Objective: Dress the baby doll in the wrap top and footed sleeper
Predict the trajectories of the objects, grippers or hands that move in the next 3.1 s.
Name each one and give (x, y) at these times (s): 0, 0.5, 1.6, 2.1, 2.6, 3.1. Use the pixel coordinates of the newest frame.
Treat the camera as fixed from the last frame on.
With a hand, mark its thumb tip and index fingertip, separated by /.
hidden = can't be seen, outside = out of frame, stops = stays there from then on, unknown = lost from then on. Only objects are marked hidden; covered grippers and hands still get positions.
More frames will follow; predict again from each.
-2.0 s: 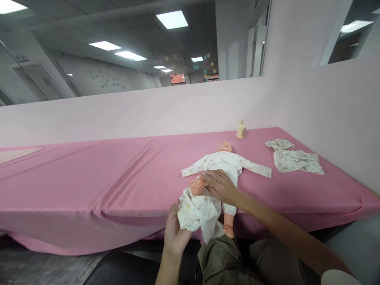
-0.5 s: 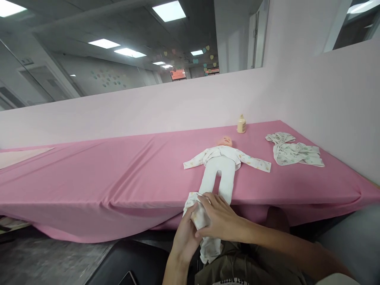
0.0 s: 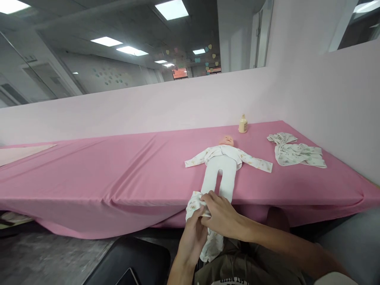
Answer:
white patterned sleeper pants: (201, 214) (209, 214) (214, 218) (224, 227) (228, 194) (227, 188)
left hand: (205, 205)/(208, 199) (207, 207)/(210, 202) (229, 202)/(228, 188) (212, 182)/(210, 180) (200, 173)/(205, 165) (204, 164)/(202, 162)
right hand: (208, 217)/(201, 208) (214, 197)/(207, 192) (218, 228)/(217, 222) (229, 238)/(228, 241) (242, 185)/(240, 185) (234, 170)/(238, 177)

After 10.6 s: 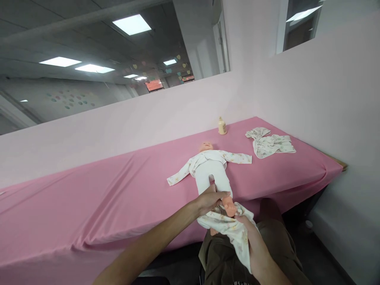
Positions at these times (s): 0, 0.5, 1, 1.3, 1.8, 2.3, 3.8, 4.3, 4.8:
white patterned sleeper pants: (230, 228) (232, 225) (230, 216) (232, 219) (232, 219) (223, 206) (225, 205) (221, 198) (221, 197)
left hand: (233, 193)/(225, 191) (234, 196)/(224, 190) (237, 230)/(231, 203) (229, 222)/(234, 204) (219, 209)/(225, 207) (208, 186)/(212, 187) (219, 213)/(226, 190) (220, 209)/(223, 189) (219, 208)/(219, 184)
right hand: (235, 214)/(230, 210) (237, 216)/(228, 216) (230, 202)/(223, 202) (230, 201)/(225, 198) (232, 201)/(226, 200) (233, 241)/(231, 218) (235, 222)/(230, 205) (231, 203)/(229, 180) (234, 201)/(228, 191)

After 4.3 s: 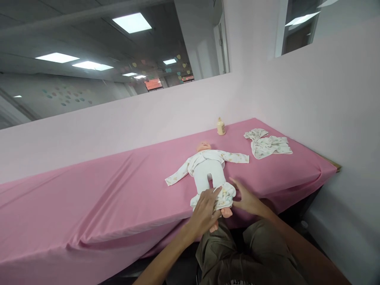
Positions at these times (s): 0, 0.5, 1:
left hand: (218, 208)/(221, 188) (217, 207)/(218, 183) (195, 192)/(199, 193)
right hand: (229, 203)/(228, 180) (232, 200)/(227, 190) (227, 187)/(227, 188)

